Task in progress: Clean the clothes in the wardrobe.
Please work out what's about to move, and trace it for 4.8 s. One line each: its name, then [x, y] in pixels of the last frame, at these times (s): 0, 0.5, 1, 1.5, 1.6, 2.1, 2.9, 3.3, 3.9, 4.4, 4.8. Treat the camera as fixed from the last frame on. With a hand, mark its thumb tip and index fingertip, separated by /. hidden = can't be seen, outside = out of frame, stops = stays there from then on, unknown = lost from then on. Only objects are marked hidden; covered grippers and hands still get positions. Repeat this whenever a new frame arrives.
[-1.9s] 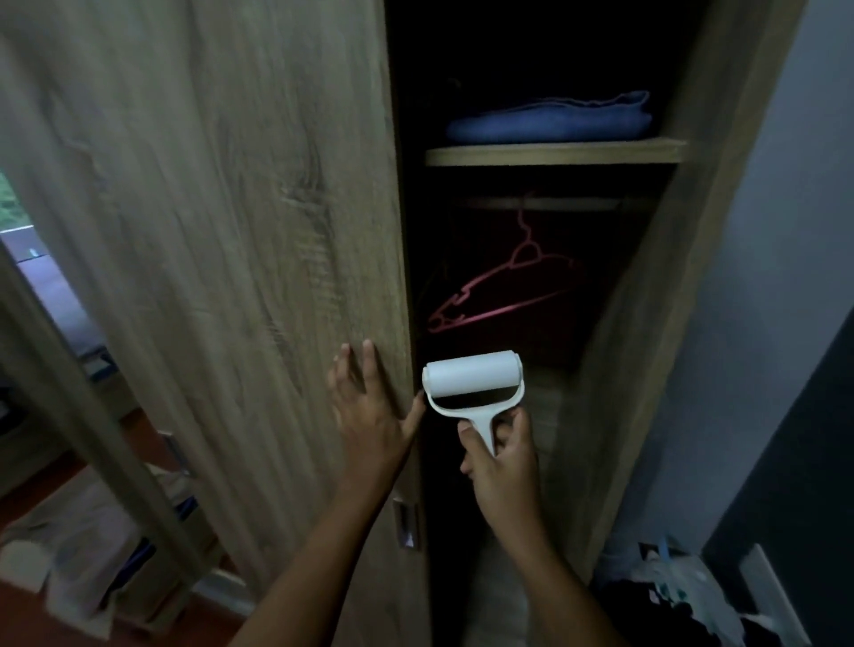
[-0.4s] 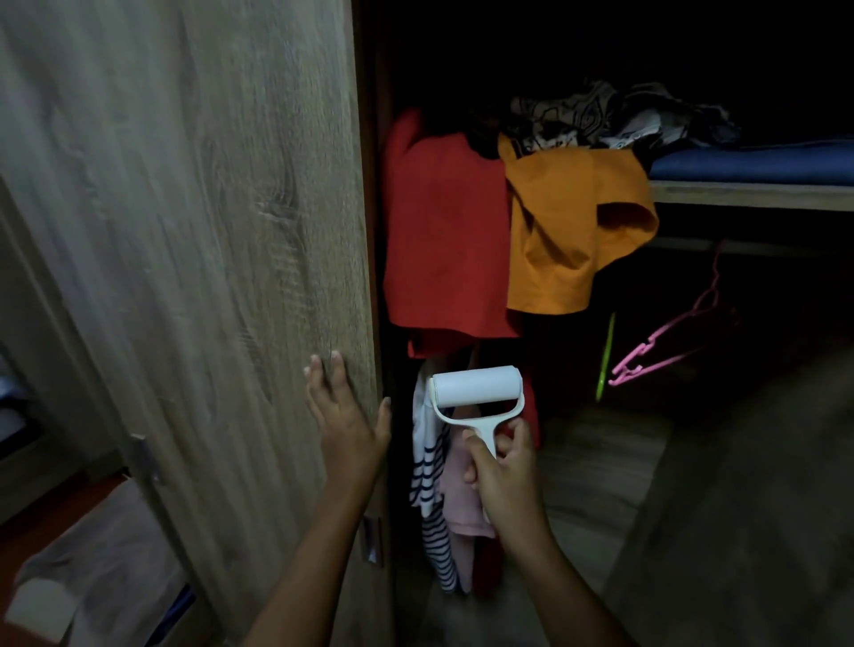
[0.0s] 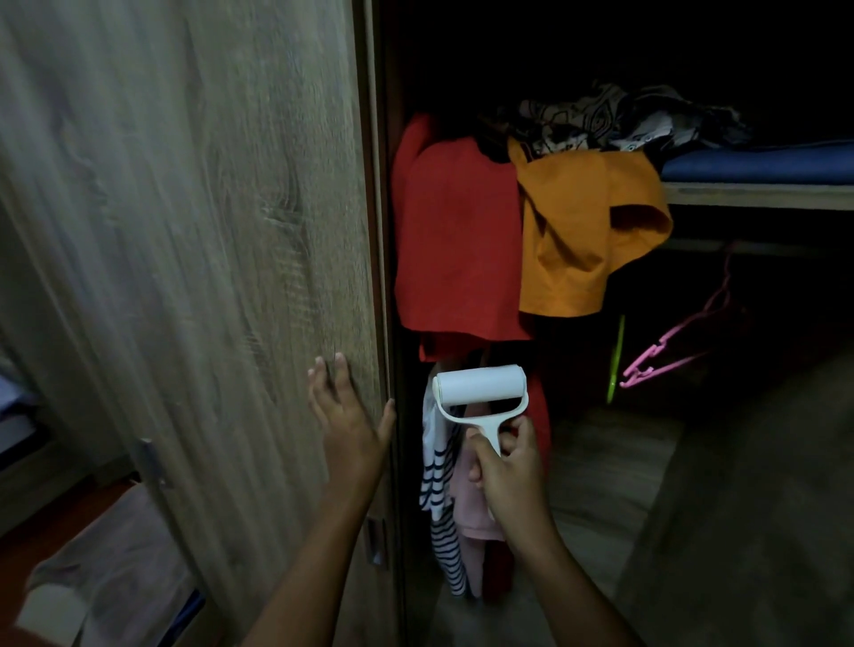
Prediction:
wooden sliding wardrobe door: [227, 287] [342, 315] stops
white lint roller: [480, 402] [548, 397] [598, 389] [515, 421] [504, 475] [510, 404] [488, 442] [531, 350] [511, 382] [482, 511] [507, 418]
dark red shirt: [531, 434] [531, 434] [546, 460] [537, 477] [552, 452] [540, 469] [534, 459] [527, 456] [518, 452] [539, 457] [544, 459]
left hand: [391, 401]/[337, 356] [448, 379]/[435, 363] [511, 401]/[514, 414] [467, 381]/[475, 403] [468, 377]/[474, 409] [465, 376]/[472, 405] [447, 368]/[457, 395] [445, 377]/[446, 404] [452, 379]/[448, 404] [459, 380]/[464, 413] [470, 379]/[474, 412]
right hand: [473, 428]/[486, 417] [538, 419]/[535, 429] [608, 410]/[590, 419] [539, 440]/[537, 461] [524, 490]/[521, 513] [530, 423]/[526, 435] [512, 450]/[501, 471] [527, 404]/[527, 409] [536, 403]/[523, 417] [506, 518]/[508, 541] [528, 437]/[514, 441]

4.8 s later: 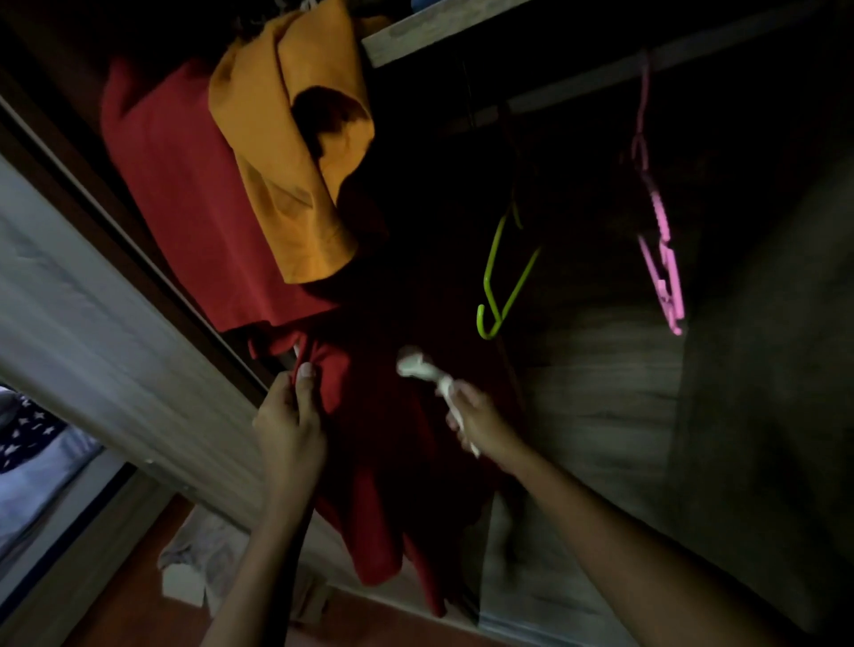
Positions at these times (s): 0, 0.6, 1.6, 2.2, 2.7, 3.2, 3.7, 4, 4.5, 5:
white lint roller: [424, 370] [475, 390] [468, 509] [401, 352] [376, 319] [390, 415] [398, 470] [442, 345] [433, 432] [449, 349]
dark red shirt: [400, 434] [393, 429] [389, 429] [398, 431] [393, 441] [388, 444] [385, 426] [380, 428] [382, 435] [377, 420]
left hand: [304, 364]/[318, 399] [299, 365]/[316, 395] [292, 368]/[307, 400] [298, 371]/[311, 402] [299, 368]/[313, 400] [292, 367]/[302, 399] [285, 365]/[295, 401] [289, 368]/[300, 405] [292, 368]/[305, 403] [293, 372]/[307, 403]
right hand: [451, 384]/[439, 392] [490, 391]/[476, 406] [461, 494]/[470, 521] [439, 365]/[428, 374] [416, 334]/[404, 351] [416, 420]/[409, 438] [416, 468]/[413, 485] [460, 364]/[451, 373] [445, 436]/[439, 442] [459, 363]/[451, 370]

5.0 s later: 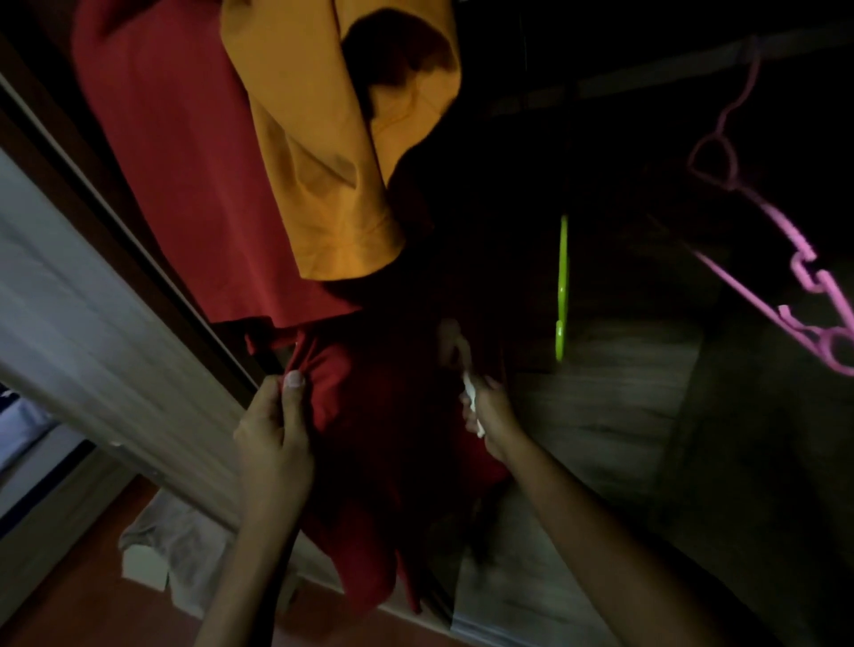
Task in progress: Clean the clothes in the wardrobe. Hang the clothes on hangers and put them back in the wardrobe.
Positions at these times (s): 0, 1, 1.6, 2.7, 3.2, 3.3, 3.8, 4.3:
white lint roller: [459, 354] [376, 372] [391, 389] outside hidden hidden hidden hidden
dark red shirt: [387, 440] [404, 455] [409, 465] [491, 422] stops
left hand: [293, 376]/[307, 414] [308, 375]/[321, 413] [311, 381]/[327, 419] [556, 471]/[550, 512] unknown
right hand: [469, 370]/[458, 377] [424, 384]/[412, 394] [439, 397]/[427, 407] outside unknown

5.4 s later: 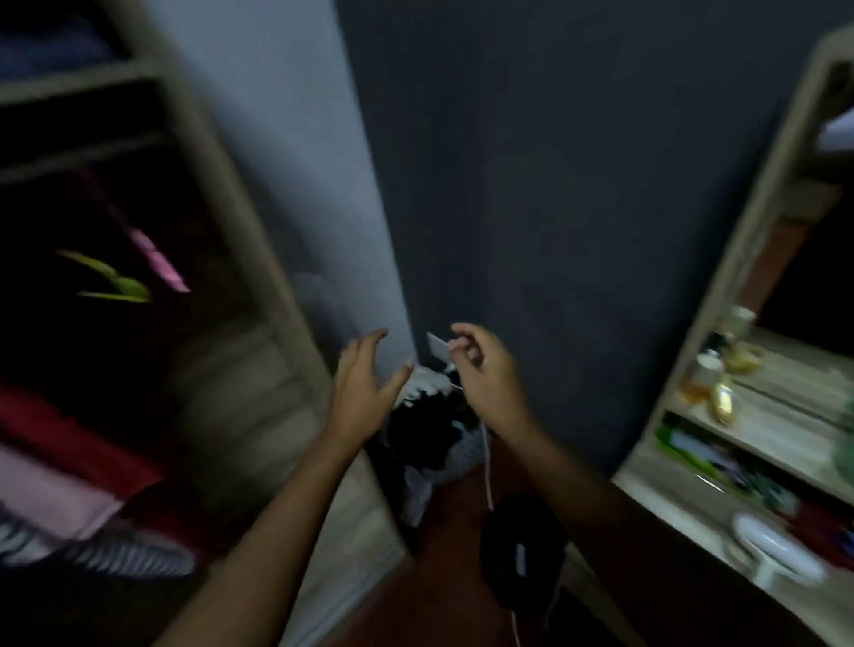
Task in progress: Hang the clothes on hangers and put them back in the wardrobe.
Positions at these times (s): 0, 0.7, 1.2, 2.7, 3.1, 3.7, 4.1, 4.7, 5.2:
left hand: [409, 363]/[386, 337] outside outside unknown
right hand: [453, 348]/[452, 334] outside outside unknown

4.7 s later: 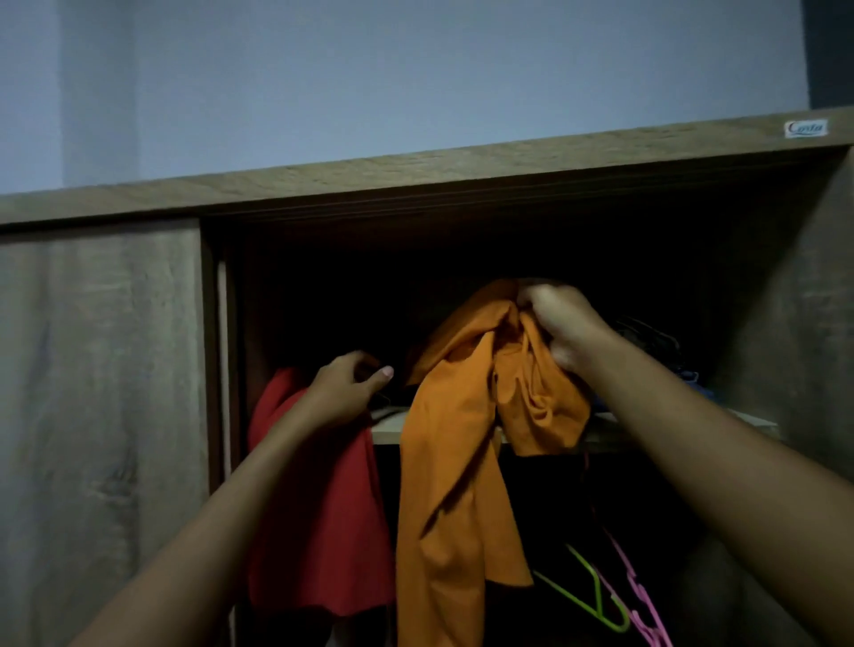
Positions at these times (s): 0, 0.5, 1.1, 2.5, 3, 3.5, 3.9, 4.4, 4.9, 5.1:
orange T-shirt: [474, 447] [540, 484] outside outside outside outside outside outside outside outside
left hand: [391, 366]/[382, 361] [403, 375]/[413, 358] [391, 384]/[376, 442] [284, 554]/[307, 559] [316, 494]/[307, 537] [366, 564]/[383, 554] [320, 565]/[323, 592] [359, 483]/[359, 527] [313, 548]/[333, 546] [338, 539]/[339, 570]
right hand: [513, 306]/[504, 299] [544, 276]/[514, 261] [519, 467]/[507, 473] [543, 493]/[526, 485] [537, 527]/[540, 567] [419, 542]/[429, 599] [479, 520]/[494, 582] [444, 580]/[452, 572] [499, 480]/[502, 532] [514, 497]/[520, 567]

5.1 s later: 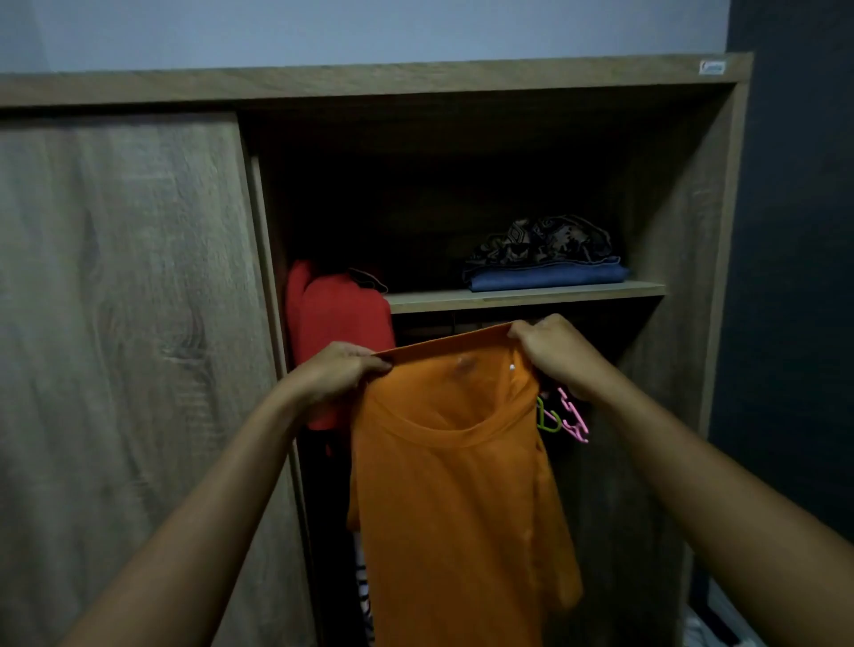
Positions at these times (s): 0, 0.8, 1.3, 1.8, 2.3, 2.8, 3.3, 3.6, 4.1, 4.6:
orange T-shirt: [454, 494] [441, 496] [458, 489] [463, 516] [461, 565] [500, 580] [482, 536] [503, 541] [500, 547] [513, 572]
green plastic hanger: [547, 415] [547, 415] [517, 391] [554, 403] [592, 444] outside [538, 378] [545, 383] [505, 404] [497, 415]
left hand: [389, 365]/[394, 382] [441, 361]/[439, 382] [432, 364]/[431, 383] [439, 372]/[440, 393] [454, 377]/[443, 407] [505, 328]/[494, 358] [378, 351]/[377, 352] [342, 381]/[328, 373] [373, 387]/[376, 386] [416, 390]/[414, 386]
right hand: [509, 326]/[516, 361] [508, 378]/[513, 371] [497, 376]/[494, 382] [503, 374]/[529, 400] [592, 423]/[586, 476] [686, 312]/[618, 356] [552, 358]/[564, 409] [557, 364]/[585, 400] [514, 394]/[556, 419] [497, 393]/[535, 420]

